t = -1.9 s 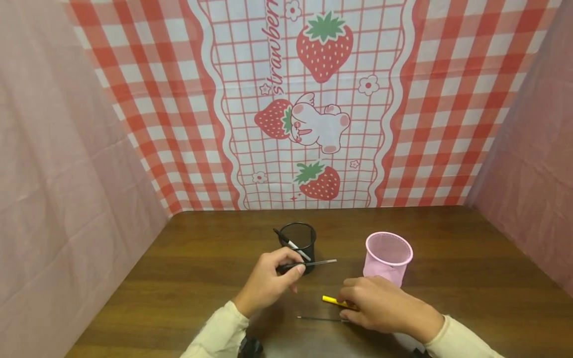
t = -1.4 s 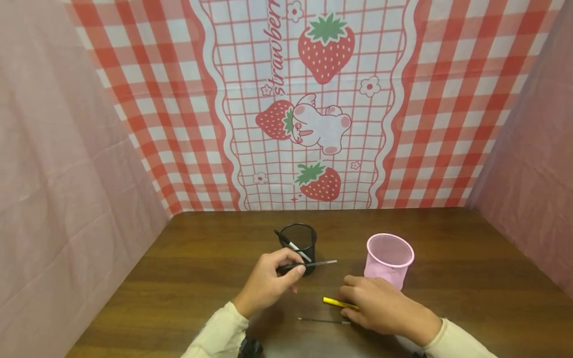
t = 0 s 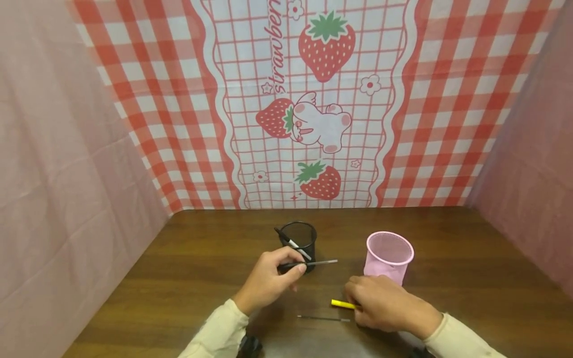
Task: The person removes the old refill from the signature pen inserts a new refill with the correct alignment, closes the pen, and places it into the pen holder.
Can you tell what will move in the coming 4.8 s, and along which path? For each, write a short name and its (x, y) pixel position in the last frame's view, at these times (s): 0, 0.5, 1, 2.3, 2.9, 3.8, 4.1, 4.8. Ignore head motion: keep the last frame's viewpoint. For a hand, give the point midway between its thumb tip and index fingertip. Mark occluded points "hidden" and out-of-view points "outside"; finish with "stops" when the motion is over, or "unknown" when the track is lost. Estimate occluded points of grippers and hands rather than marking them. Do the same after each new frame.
yellow pen barrel: (347, 305) (347, 291) (350, 277) (354, 263) (354, 266) (351, 269) (347, 272) (341, 278)
left hand: (310, 265) (310, 266) (310, 266) (310, 264) (312, 267) (315, 270) (318, 273) (324, 277)
right hand: (363, 307) (358, 297) (359, 285) (359, 268) (357, 268) (353, 270) (346, 272) (339, 277)

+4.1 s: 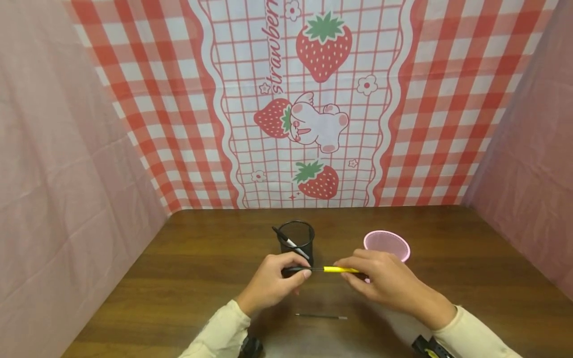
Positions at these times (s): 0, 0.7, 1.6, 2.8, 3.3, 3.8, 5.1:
left hand: (315, 271) (321, 275) stops
right hand: (343, 271) (337, 275) stops

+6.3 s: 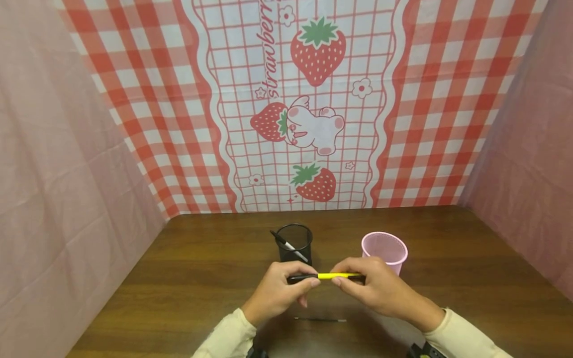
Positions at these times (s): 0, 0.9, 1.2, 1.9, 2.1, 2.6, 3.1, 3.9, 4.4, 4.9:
black pen grip section with refill: (304, 276) (300, 274) (300, 272) (304, 267) (306, 266) (306, 267) (305, 268) (303, 264) (303, 265) (305, 269)
left hand: (324, 278) (320, 277) (317, 274) (314, 267) (316, 266) (315, 267) (315, 267) (314, 263) (314, 264) (316, 268)
right hand: (337, 279) (335, 279) (333, 279) (338, 271) (342, 270) stops

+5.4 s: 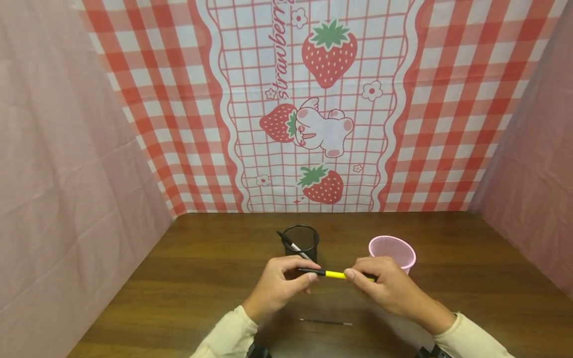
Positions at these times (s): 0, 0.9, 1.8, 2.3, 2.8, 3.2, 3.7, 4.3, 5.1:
left hand: (324, 272) (320, 266) stops
right hand: (354, 280) (347, 270) (350, 273) (350, 273) (351, 275) stops

